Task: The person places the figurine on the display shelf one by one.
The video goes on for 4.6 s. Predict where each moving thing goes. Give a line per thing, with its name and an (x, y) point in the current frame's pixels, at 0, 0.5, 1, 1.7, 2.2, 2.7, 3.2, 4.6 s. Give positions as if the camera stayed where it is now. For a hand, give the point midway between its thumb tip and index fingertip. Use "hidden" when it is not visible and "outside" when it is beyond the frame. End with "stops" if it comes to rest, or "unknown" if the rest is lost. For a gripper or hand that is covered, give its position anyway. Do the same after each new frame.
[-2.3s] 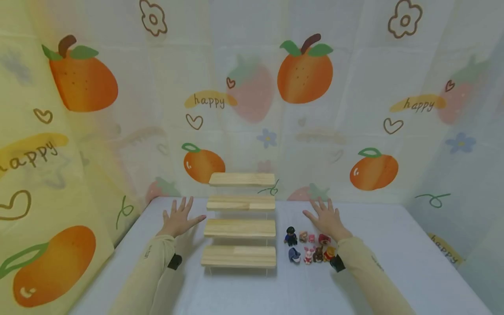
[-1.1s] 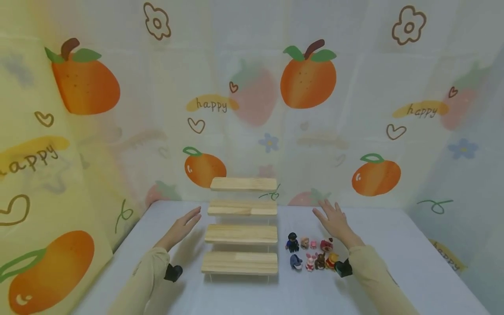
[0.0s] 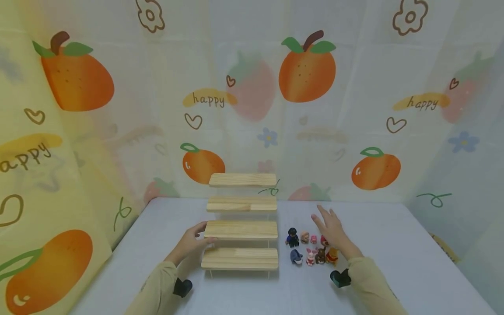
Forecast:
blue and white figurine: (296, 257) (296, 257) (296, 257) (296, 257) (296, 257) (295, 257) (295, 255) (290, 240)
right hand: (310, 210) (303, 221) (296, 238) (290, 253) (290, 254) (289, 254) (289, 253) (288, 234)

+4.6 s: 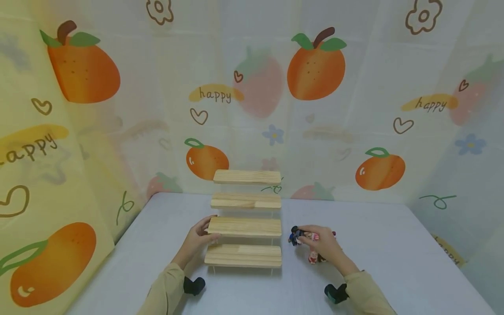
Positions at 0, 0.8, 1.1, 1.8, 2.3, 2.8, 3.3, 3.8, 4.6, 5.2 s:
blue and white figurine: (294, 238) (291, 222) (291, 220) (290, 214) (282, 199) (270, 181) (259, 176) (248, 173) (230, 172) (228, 172)
right hand: (293, 233) (287, 218) (287, 215) (286, 209) (279, 193) (268, 177) (257, 171) (244, 168) (226, 168) (224, 167)

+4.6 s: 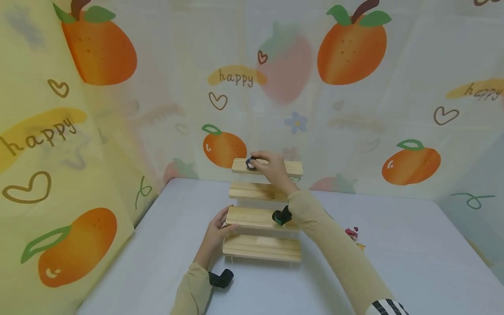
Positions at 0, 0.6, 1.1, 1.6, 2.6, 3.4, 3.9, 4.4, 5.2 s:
right hand: (246, 158) (243, 157) (240, 157) (239, 156) (242, 153) (256, 156) (269, 155) (284, 159) (303, 180)

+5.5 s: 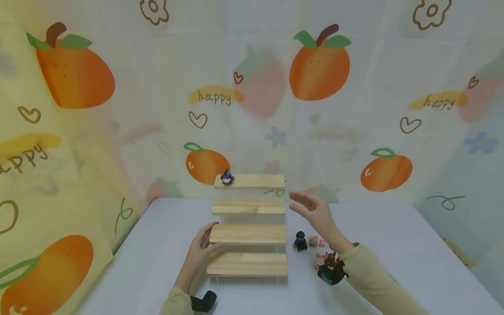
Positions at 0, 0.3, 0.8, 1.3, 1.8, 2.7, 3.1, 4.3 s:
right hand: (286, 199) (294, 208) (303, 219) (309, 231) (312, 236) (311, 247) (313, 249) (313, 257)

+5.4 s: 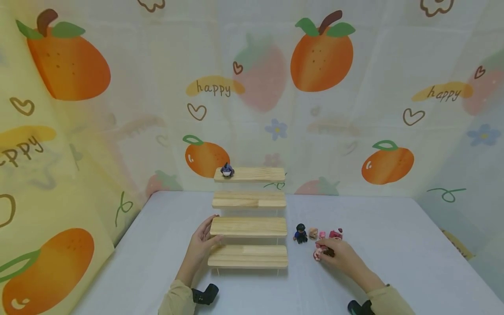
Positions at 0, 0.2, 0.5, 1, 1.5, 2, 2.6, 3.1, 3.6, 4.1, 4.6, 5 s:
pink piglet figurine: (318, 253) (318, 252) (318, 253) (317, 252) (318, 251) (318, 250) (316, 248) (315, 244) (314, 241) (313, 236) (313, 231) (313, 226)
right hand: (312, 248) (312, 248) (311, 247) (311, 246) (312, 245) (312, 243) (311, 241) (307, 236) (307, 234) (306, 230) (306, 225) (306, 220)

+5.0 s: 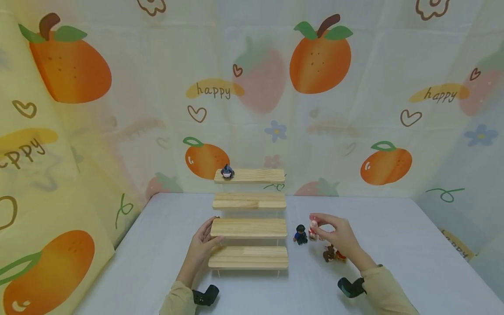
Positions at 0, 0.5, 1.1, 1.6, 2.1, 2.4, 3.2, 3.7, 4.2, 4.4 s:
pink piglet figurine: (313, 227) (309, 216) (305, 207) (300, 200) (292, 193) (288, 189) (280, 183) (279, 180) (276, 177) (274, 175)
right hand: (306, 221) (301, 212) (299, 202) (292, 195) (285, 189) (282, 185) (275, 179) (272, 175) (271, 170) (271, 169)

